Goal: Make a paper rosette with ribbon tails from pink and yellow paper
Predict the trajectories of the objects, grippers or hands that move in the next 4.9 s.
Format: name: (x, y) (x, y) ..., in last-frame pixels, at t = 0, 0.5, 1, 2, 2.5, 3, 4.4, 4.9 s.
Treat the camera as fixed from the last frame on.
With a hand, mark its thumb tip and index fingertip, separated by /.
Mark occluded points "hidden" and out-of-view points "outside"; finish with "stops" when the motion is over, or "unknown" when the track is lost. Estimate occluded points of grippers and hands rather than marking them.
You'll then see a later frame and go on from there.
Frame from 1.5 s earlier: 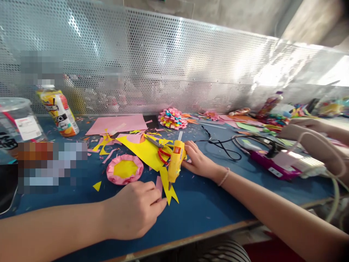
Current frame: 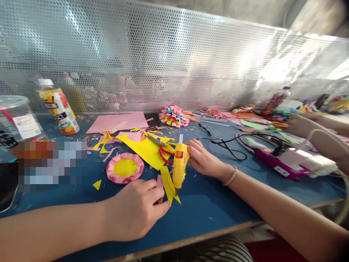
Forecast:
yellow hot glue gun: (180, 163) (178, 158) (177, 159) (181, 141) (204, 131) (203, 135) stops
pink notched paper strip: (160, 182) (160, 182) (160, 182) (161, 186) (160, 192) (159, 193) (202, 156) (233, 174)
left hand: (159, 210)/(168, 205) (159, 210)/(169, 205) (159, 211)/(169, 205) (156, 204)/(161, 204) (166, 238)/(168, 221) (157, 181)/(156, 179) (166, 199)/(171, 194) (168, 248)/(174, 213)
right hand: (187, 155)/(181, 155) (186, 153)/(180, 150) (185, 153)/(179, 150) (184, 148)/(186, 136) (206, 136)/(213, 131) (201, 136)/(205, 130) (208, 143)/(199, 143) (242, 167)/(238, 164)

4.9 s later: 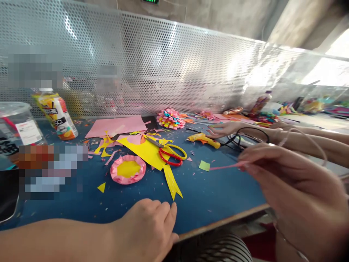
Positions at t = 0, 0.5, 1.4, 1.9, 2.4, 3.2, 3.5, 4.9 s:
pink notched paper strip: (228, 167) (172, 175) (175, 180) (175, 181) (174, 181) (173, 180) (173, 181) (172, 176)
left hand: (175, 237)/(179, 207) (177, 245)/(175, 206) (179, 238)/(178, 202) (179, 239)/(178, 202) (179, 237)/(178, 202) (179, 236)/(177, 202) stops
right hand: (234, 161)/(231, 158) (170, 162)/(170, 162) (175, 167)/(172, 168) (176, 169)/(172, 170) (173, 170)/(170, 171) (177, 166)/(166, 167) (178, 173)/(165, 175) (185, 192)/(176, 193)

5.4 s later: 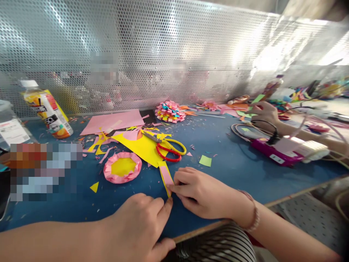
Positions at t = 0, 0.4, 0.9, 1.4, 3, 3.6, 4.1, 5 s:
pink notched paper strip: (166, 176) (166, 177) (167, 178) (167, 178) (168, 180) (167, 178) (164, 180) (132, 151)
yellow notched paper strip: (165, 178) (165, 178) (165, 178) (165, 178) (165, 178) (165, 178) (161, 180) (129, 143)
right hand: (180, 195)/(170, 194) (180, 197)/(171, 197) (187, 190)/(176, 192) (185, 192)/(176, 195) (181, 177)/(173, 179) (169, 169)/(160, 169) (161, 161)/(152, 154) (132, 137)/(136, 136)

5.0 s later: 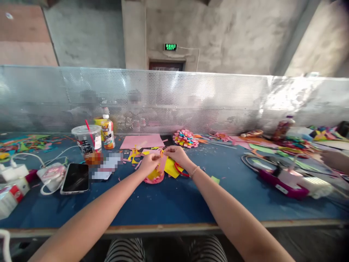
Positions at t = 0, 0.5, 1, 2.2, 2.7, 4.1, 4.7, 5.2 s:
left hand: (163, 157)/(162, 157) (162, 158)/(161, 160) (164, 162)/(162, 163) (164, 163)/(160, 166) (162, 164)/(158, 169) (156, 157)/(158, 160) (153, 153)/(153, 156) (151, 153)/(149, 157)

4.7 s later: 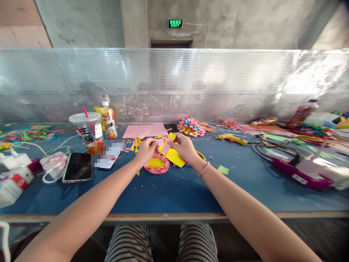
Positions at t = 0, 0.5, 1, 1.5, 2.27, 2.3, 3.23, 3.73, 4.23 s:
pink notched paper strip: (167, 146) (168, 147) (169, 148) (163, 152) (165, 147) (166, 147) (164, 145) (154, 143) (157, 143)
yellow notched paper strip: (168, 144) (169, 144) (169, 145) (164, 147) (167, 144) (167, 144) (165, 142) (156, 141) (160, 142)
left hand: (157, 142)/(157, 145) (155, 141)/(153, 146) (156, 145)/(160, 143) (164, 147)/(162, 151) (167, 154)/(163, 154) (168, 154)/(164, 153) (165, 147)/(162, 153) (160, 143)/(158, 146) (161, 143)/(159, 146)
right hand: (168, 142)/(168, 139) (168, 143)/(168, 137) (169, 144)/(168, 137) (163, 145)/(165, 144) (165, 148)/(167, 144) (166, 147)/(167, 144) (237, 142)/(238, 138) (228, 142)/(235, 142) (235, 143)/(240, 141)

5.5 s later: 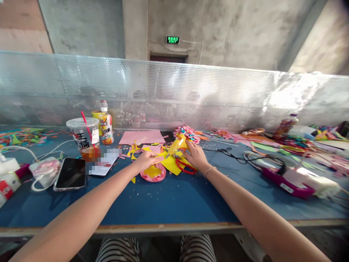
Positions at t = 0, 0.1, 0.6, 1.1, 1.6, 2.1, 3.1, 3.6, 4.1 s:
yellow hot glue gun: (178, 144) (178, 144) (178, 144) (188, 137) (202, 146) (205, 152) stops
pink notched paper strip: (157, 158) (157, 158) (158, 158) (157, 152) (156, 152) (155, 150) (170, 141) (173, 142) (176, 140)
yellow notched paper strip: (160, 156) (160, 157) (160, 157) (159, 151) (158, 150) (155, 147) (170, 138) (172, 140) (177, 137)
pink and yellow paper rosette: (153, 172) (153, 172) (153, 172) (153, 172) (153, 172) (153, 172) (150, 158) (147, 142) (157, 148)
left hand: (162, 159)/(157, 166) (162, 159)/(157, 167) (162, 160)/(157, 168) (163, 156)/(160, 160) (159, 153)/(158, 152) (158, 150)/(152, 150) (147, 149)/(147, 148) (140, 138)/(138, 138) (148, 148)/(151, 151)
right hand: (182, 150)/(183, 141) (183, 150)/(184, 141) (184, 149)/(184, 141) (192, 145)/(196, 138) (208, 152)/(209, 148) (163, 152)/(166, 159) (169, 144)/(171, 147) (170, 143)/(173, 143) (172, 141)/(174, 142)

